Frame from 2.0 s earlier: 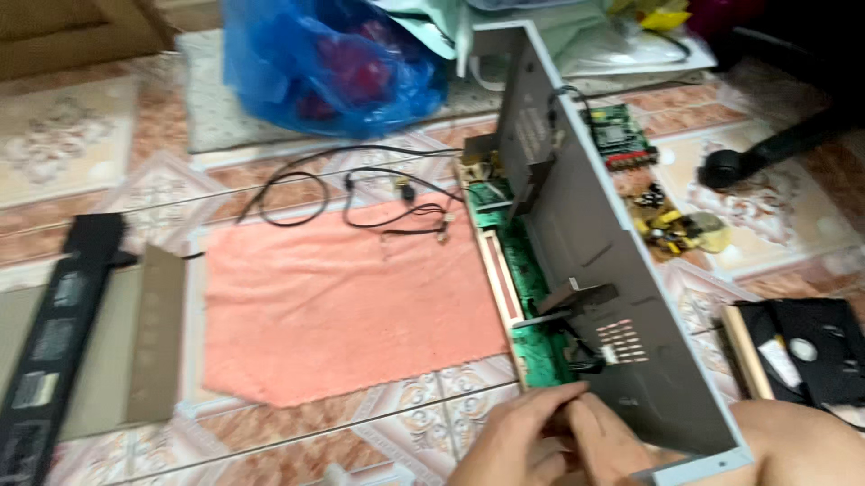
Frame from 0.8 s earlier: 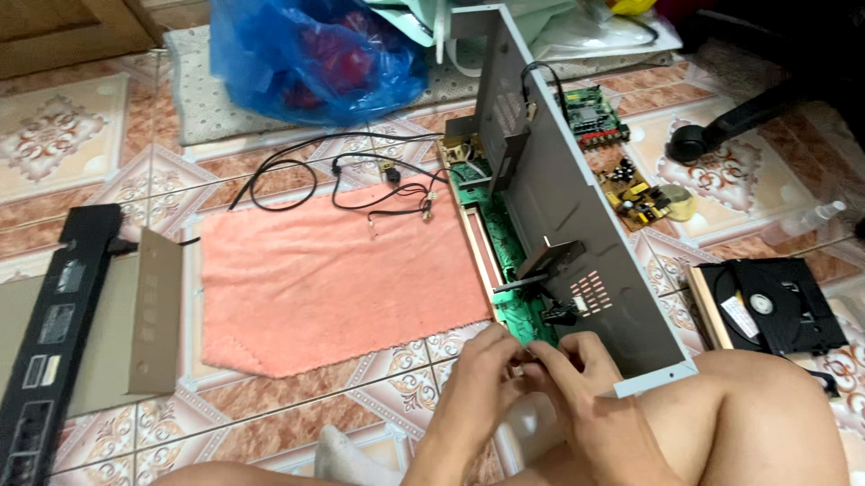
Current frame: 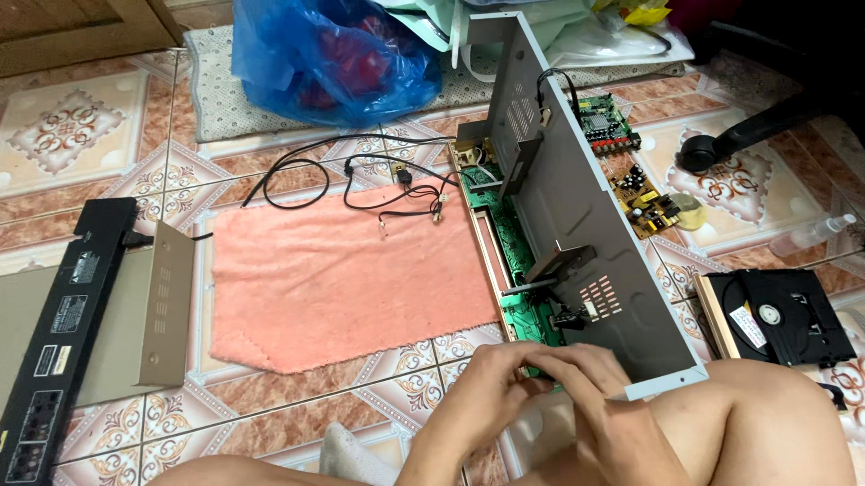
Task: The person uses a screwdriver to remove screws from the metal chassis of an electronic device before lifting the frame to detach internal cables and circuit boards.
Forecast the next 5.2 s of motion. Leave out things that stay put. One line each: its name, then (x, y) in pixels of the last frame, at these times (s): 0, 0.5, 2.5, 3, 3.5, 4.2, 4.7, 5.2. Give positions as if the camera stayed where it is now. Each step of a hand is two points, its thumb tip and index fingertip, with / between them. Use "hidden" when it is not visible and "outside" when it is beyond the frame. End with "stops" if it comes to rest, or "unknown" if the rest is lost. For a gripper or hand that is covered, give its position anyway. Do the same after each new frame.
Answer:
black-handled screwdriver: (527, 345) (524, 333) (438, 334) (444, 335) (449, 336) (458, 330) (483, 309) (539, 334)
left hand: (540, 384)/(561, 368) (552, 357)/(532, 340) (458, 338)/(442, 327) unknown
right hand: (570, 393)/(534, 356) outside/(630, 446) (600, 265)/(597, 260) (636, 247)/(627, 245) (626, 253)/(616, 240) (637, 255)/(629, 238) (842, 253)/(830, 233) (803, 311)/(769, 290)

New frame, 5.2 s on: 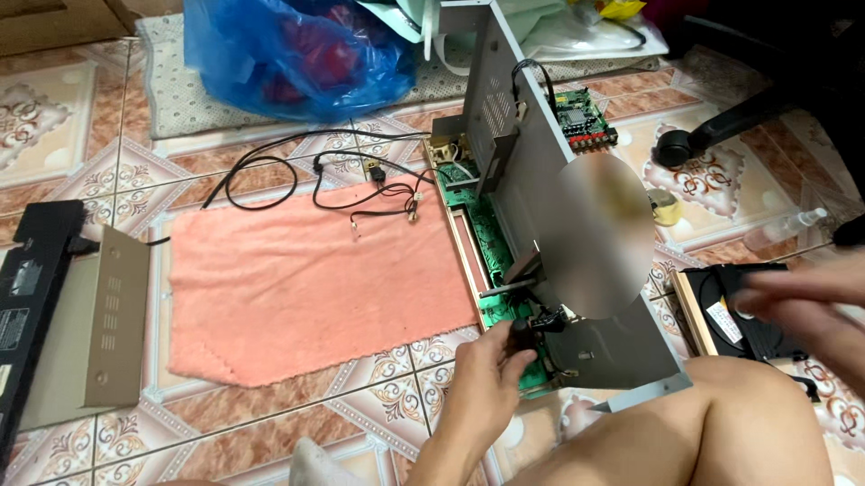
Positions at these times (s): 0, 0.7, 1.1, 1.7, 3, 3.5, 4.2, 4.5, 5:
gray metal device chassis with green circuit board: (530, 223) (530, 223) (530, 223) (530, 223) (530, 223) (530, 223) (530, 223) (550, 211) (570, 205)
left hand: (531, 351)/(528, 353) (556, 359)/(559, 365) (525, 380)/(542, 383) (536, 399)/(555, 369) (520, 395)/(558, 367) (516, 372)/(543, 373) (572, 379)/(579, 358) (563, 363)/(560, 371) (574, 362)/(558, 374)
right hand: (786, 309)/(751, 288) (572, 338)/(574, 355) (580, 336)/(584, 358) (586, 345)/(589, 365) (593, 386)/(578, 359) (600, 375)/(582, 373) (579, 380)/(575, 371) (570, 362)/(582, 360) (596, 367)/(595, 366)

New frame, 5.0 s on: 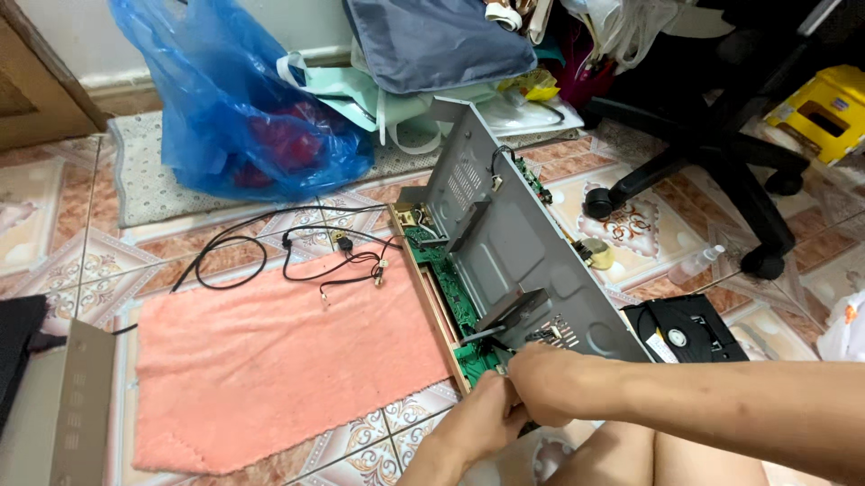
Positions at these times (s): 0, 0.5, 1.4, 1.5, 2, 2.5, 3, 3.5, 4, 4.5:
gray metal device chassis with green circuit board: (507, 263) (538, 264) (508, 264) (509, 261) (513, 264) (512, 262) (521, 255) stops
right hand: (550, 409)/(549, 408) (579, 399)/(581, 397) (536, 409)/(543, 401) (543, 421)/(546, 408) (570, 403)/(579, 417) (567, 419)/(588, 409) (575, 418)/(567, 411) (578, 408)/(547, 410) (543, 409)/(557, 410) (572, 408)/(555, 418)

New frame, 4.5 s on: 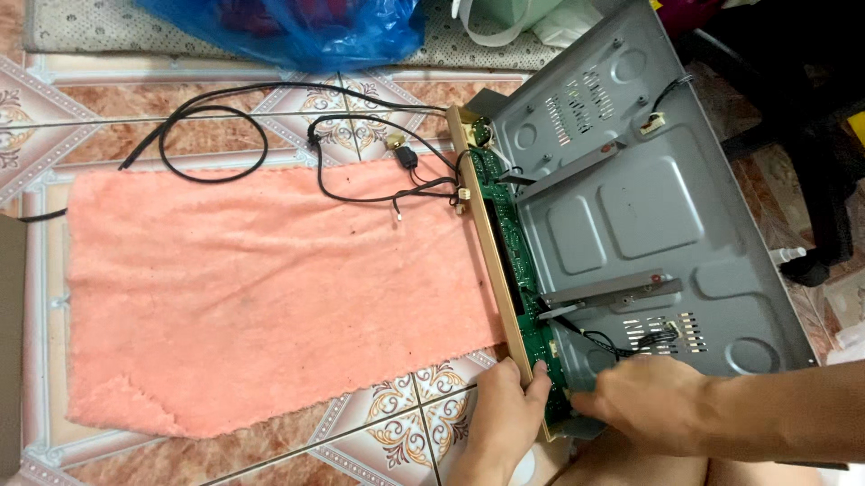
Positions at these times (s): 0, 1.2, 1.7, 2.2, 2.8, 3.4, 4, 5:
black-handled screwdriver: hidden (585, 381) (603, 390) (598, 399) (601, 396) (608, 389) (598, 390) (600, 395)
right hand: (627, 404)/(602, 409) (626, 400)/(591, 400) (660, 381)/(657, 392) (639, 405)/(630, 406) (638, 402)/(635, 404) (649, 397)/(608, 392) (627, 398)/(596, 392) (627, 398)/(619, 401)

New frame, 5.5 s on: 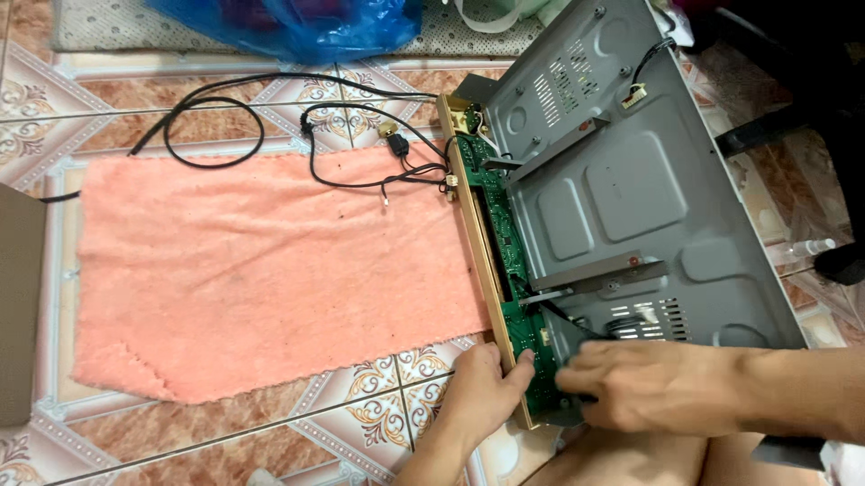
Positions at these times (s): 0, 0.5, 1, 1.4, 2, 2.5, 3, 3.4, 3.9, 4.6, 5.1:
right hand: (594, 412)/(608, 410) (595, 399)/(601, 401) (622, 385)/(615, 393) (624, 382)/(617, 392) (609, 396)/(607, 395) (606, 408)/(601, 399) (610, 402)/(605, 405) (608, 393)/(597, 394) (620, 398)/(613, 405) (607, 410)/(623, 417) (596, 403)/(595, 401)

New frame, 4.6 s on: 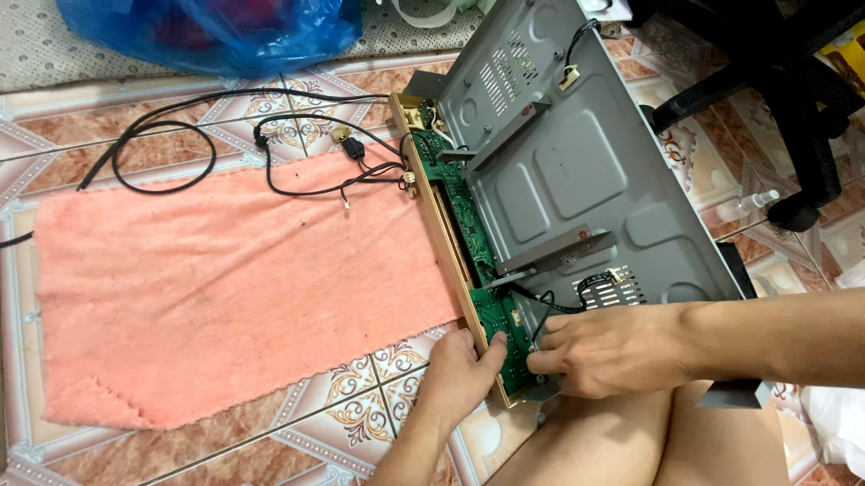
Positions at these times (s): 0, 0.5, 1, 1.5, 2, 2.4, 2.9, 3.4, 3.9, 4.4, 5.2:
gray metal device chassis with green circuit board: (554, 193) (555, 191) (555, 191) (555, 189) (556, 192) (561, 190) (558, 192) (557, 193) (557, 193) (573, 198) (553, 206)
black-handled screwdriver: hidden hidden hidden hidden hidden (565, 360) (563, 362) (566, 358) (570, 354) (801, 241) (705, 266)
left hand: (505, 335)/(482, 372) (505, 335)/(477, 372) (506, 335)/(482, 371) (506, 334)/(476, 371) (505, 334)/(480, 371) (506, 334)/(474, 368) (506, 335)/(481, 369) (506, 335)/(482, 368) (508, 339)/(481, 343) (525, 366)/(530, 365) (530, 388)/(533, 384)
right hand: (578, 376)/(594, 381) (568, 371)/(567, 370) (567, 371)/(569, 370) (583, 365)/(585, 370) (558, 392)/(563, 358) (593, 360)/(598, 361) (578, 381)/(565, 368) (586, 360)/(580, 364) (597, 350)/(604, 353) (837, 254)/(780, 245) (659, 295)/(656, 267)

